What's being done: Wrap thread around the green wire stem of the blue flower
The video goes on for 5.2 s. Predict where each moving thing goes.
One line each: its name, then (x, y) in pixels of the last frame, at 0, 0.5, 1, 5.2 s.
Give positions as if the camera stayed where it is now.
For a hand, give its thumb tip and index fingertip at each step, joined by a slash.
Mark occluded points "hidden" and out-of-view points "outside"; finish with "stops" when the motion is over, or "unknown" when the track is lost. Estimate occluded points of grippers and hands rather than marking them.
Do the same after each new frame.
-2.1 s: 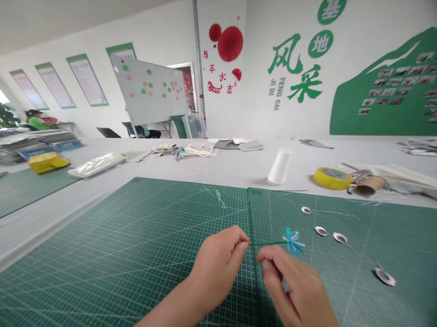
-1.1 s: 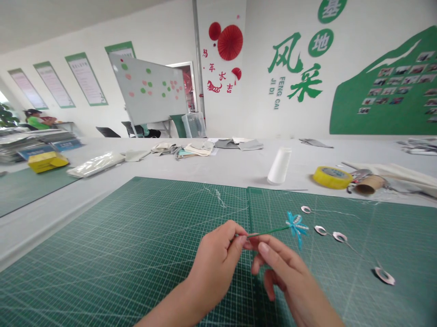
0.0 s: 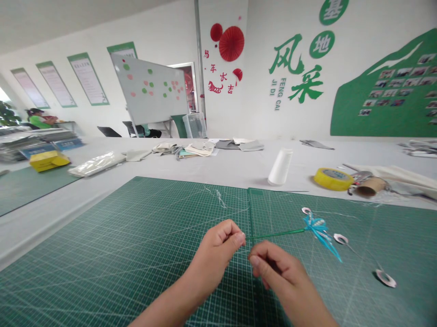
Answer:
blue flower with green wire stem: (307, 229) (331, 263) (343, 284) (343, 263)
left hand: (245, 233)/(240, 246) (253, 246)/(249, 262) (261, 258)/(259, 269) (260, 250)/(249, 261)
right hand: (252, 255)/(253, 272) (259, 247)/(258, 259) (260, 242)/(258, 251) (260, 251)/(257, 266)

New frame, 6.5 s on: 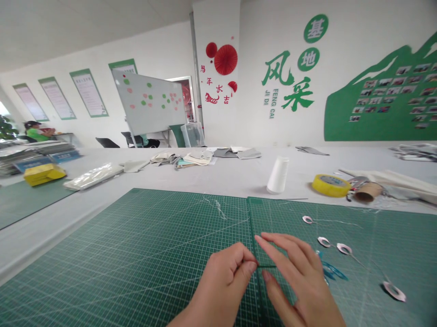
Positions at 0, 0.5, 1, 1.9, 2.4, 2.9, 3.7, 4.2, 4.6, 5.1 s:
blue flower with green wire stem: (326, 270) (304, 255) (313, 253) (340, 326) (339, 284) (336, 274) (304, 259) (295, 240) (293, 242) (318, 252)
left hand: (253, 260)/(255, 278) (249, 258)/(252, 274) (249, 252)/(246, 265) (263, 285)/(257, 291) (254, 263)/(253, 272) (252, 263)/(256, 278) (252, 269)/(261, 278) (245, 255)/(253, 261) (250, 267)/(260, 271) (254, 269)/(261, 273)

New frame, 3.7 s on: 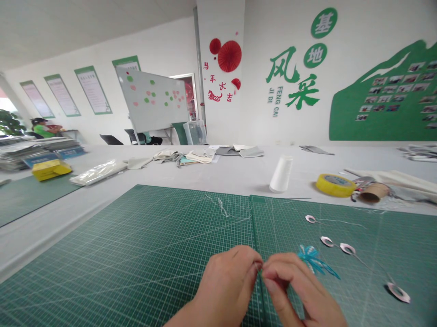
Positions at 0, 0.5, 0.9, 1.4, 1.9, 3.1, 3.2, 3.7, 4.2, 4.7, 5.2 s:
blue flower with green wire stem: (307, 257) (299, 238) (297, 240) (322, 251) (321, 238) (322, 240) (321, 238) (311, 229) (277, 254) (274, 276) (268, 270)
left hand: (255, 266)/(263, 275) (248, 251)/(256, 258) (252, 263)/(263, 267) (256, 265)/(264, 270) (256, 264)/(261, 276) (267, 271)/(261, 271) (267, 272)/(260, 276) (267, 270)/(260, 278) (281, 285)/(271, 274) (281, 279)/(269, 314) (285, 287)/(265, 300)

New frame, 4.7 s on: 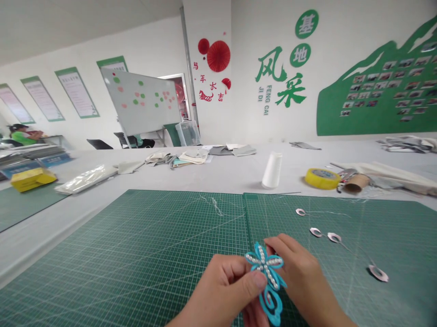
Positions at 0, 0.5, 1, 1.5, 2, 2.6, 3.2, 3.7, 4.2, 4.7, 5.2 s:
blue flower with green wire stem: (264, 270) (260, 265) (248, 229) (236, 238) (278, 216) (303, 231) (310, 243) (309, 238) (296, 230) (282, 219) (272, 212)
left hand: (268, 272)/(259, 306) (273, 279)/(255, 294) (253, 254)/(251, 249) (242, 241)/(242, 250) (247, 257)/(252, 254) (246, 261)/(248, 269) (246, 258)/(249, 269) (246, 257)/(249, 271) (249, 266)/(257, 265) (253, 264)/(254, 260) (255, 260)/(249, 258)
right hand: (271, 247)/(264, 254) (272, 247)/(267, 259) (252, 274)/(253, 291) (250, 301)/(253, 314) (252, 265)/(257, 280) (252, 258)/(249, 261) (252, 259)/(251, 268) (252, 259)/(249, 265) (252, 260)/(251, 271) (252, 260)/(252, 276) (252, 263)/(248, 278)

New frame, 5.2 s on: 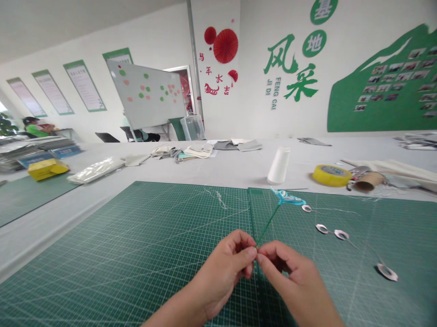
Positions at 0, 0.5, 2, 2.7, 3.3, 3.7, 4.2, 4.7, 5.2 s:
blue flower with green wire stem: (279, 205) (262, 193) (285, 207) (279, 204) (259, 193) (263, 190) (261, 190) (263, 192) (269, 193)
left hand: (261, 252)/(254, 250) (250, 238)/(245, 239) (257, 252)/(257, 247) (253, 243)/(253, 243) (250, 242)/(246, 241) (250, 237)/(251, 243) (248, 235)/(246, 238) stops
right hand: (257, 255)/(253, 268) (268, 247)/(269, 261) (257, 254)/(253, 265) (258, 254)/(254, 267) (258, 256)/(255, 259) (260, 256)/(257, 261) (261, 255)/(257, 259) (259, 252)/(255, 259) (269, 247)/(259, 245)

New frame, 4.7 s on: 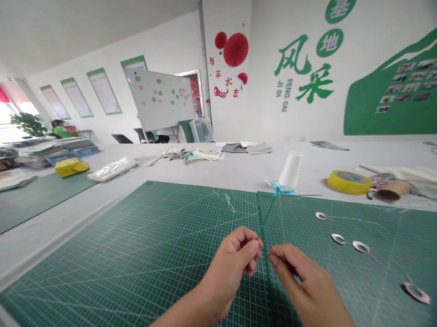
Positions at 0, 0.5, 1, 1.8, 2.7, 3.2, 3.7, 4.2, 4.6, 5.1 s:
blue flower with green wire stem: (275, 197) (281, 198) (291, 208) (280, 201) (274, 197) (269, 191) (284, 207) (285, 204) (279, 201) (282, 200)
left hand: (262, 242)/(258, 245) (261, 242)/(257, 244) (267, 249)/(263, 254) (266, 246)/(261, 248) (265, 242)/(255, 243) (256, 235)/(251, 236) (267, 250)/(261, 250) (271, 250)/(266, 252) (266, 245)/(259, 246) (268, 244)/(264, 247)
right hand: (270, 258)/(266, 264) (280, 253)/(270, 251) (265, 260)/(259, 257) (271, 260)/(273, 277) (274, 259)/(277, 275) (295, 251)/(289, 253) (265, 256)/(262, 265) (269, 257)/(269, 273) (270, 257)/(271, 272) (273, 256)/(274, 271)

